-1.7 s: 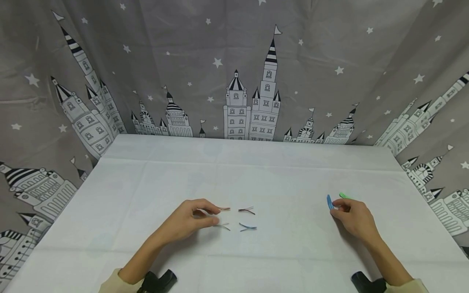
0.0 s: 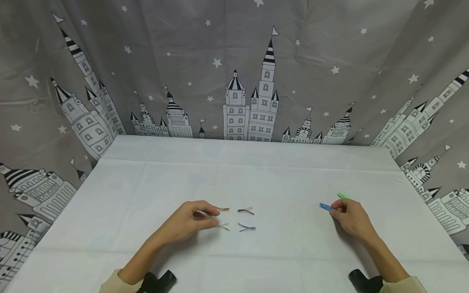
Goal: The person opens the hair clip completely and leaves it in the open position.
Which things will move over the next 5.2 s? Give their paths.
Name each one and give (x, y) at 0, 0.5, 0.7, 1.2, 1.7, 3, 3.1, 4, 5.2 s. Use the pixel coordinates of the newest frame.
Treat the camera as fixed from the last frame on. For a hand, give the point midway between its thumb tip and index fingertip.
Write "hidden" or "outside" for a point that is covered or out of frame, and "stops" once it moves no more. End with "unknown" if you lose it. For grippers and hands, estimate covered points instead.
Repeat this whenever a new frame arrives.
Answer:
blue snap hair clip: (327, 208) (325, 209) (325, 208) (326, 203) (315, 204) (263, 235) (258, 238) (251, 239) (253, 251)
left hand: (211, 219) (210, 219) (210, 218) (212, 216) (211, 215) (228, 234) (230, 236) (237, 241) (240, 253)
right hand: (323, 210) (319, 212) (320, 211) (321, 205) (310, 206) (258, 234) (253, 236) (242, 242) (244, 253)

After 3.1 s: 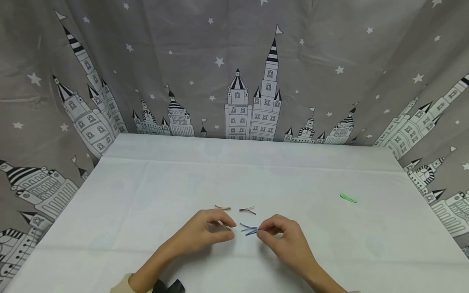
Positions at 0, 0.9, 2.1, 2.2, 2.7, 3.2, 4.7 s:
blue snap hair clip: (253, 233) (246, 234) (246, 245) (246, 245) (248, 250) (247, 251) (246, 241)
left hand: (227, 230) (233, 235) (235, 247) (235, 247) (237, 254) (235, 255) (235, 243)
right hand: (249, 231) (237, 237) (238, 247) (238, 248) (241, 253) (241, 253) (240, 243)

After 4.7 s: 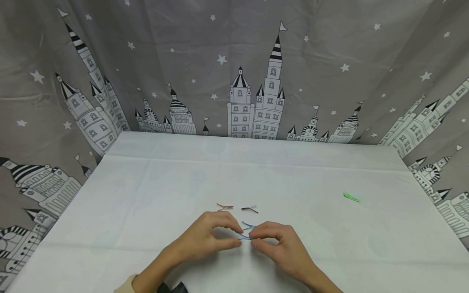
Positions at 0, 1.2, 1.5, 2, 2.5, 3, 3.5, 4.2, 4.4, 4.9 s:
blue snap hair clip: (245, 238) (223, 238) stops
left hand: (234, 239) (211, 237) (209, 239) (210, 239) (209, 240) (210, 238) (204, 232) (201, 229) (200, 227) (198, 225)
right hand: (239, 240) (221, 241) (219, 241) (220, 242) (220, 242) (220, 242) (219, 242) (245, 235) (260, 232) (309, 216)

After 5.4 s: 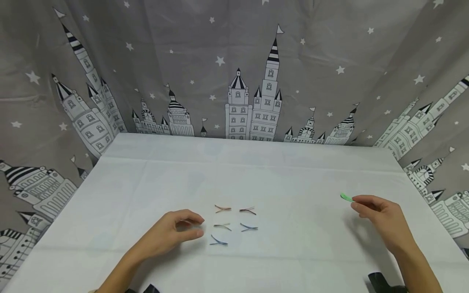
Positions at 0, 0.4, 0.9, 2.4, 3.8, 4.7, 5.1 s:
green snap hair clip: (347, 198) (347, 198) (345, 196) (345, 202) (348, 204) (329, 202) (306, 210)
right hand: (341, 200) (344, 194) (335, 195) (336, 202) (343, 205) (322, 202) (299, 211)

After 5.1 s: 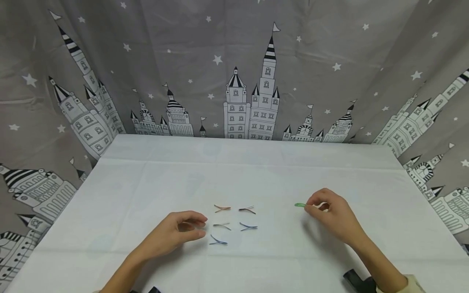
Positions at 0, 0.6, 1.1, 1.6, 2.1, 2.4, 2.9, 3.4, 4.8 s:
green snap hair clip: (302, 205) (276, 221) (252, 233) (241, 244) (239, 244) (240, 243) (242, 244) (241, 253) (240, 246)
left hand: (198, 227) (210, 227) (225, 236) (231, 246) (232, 248) (231, 245) (231, 248) (231, 258) (227, 250)
right hand: (297, 207) (273, 224) (249, 234) (238, 246) (236, 247) (234, 248) (235, 247) (236, 256) (239, 245)

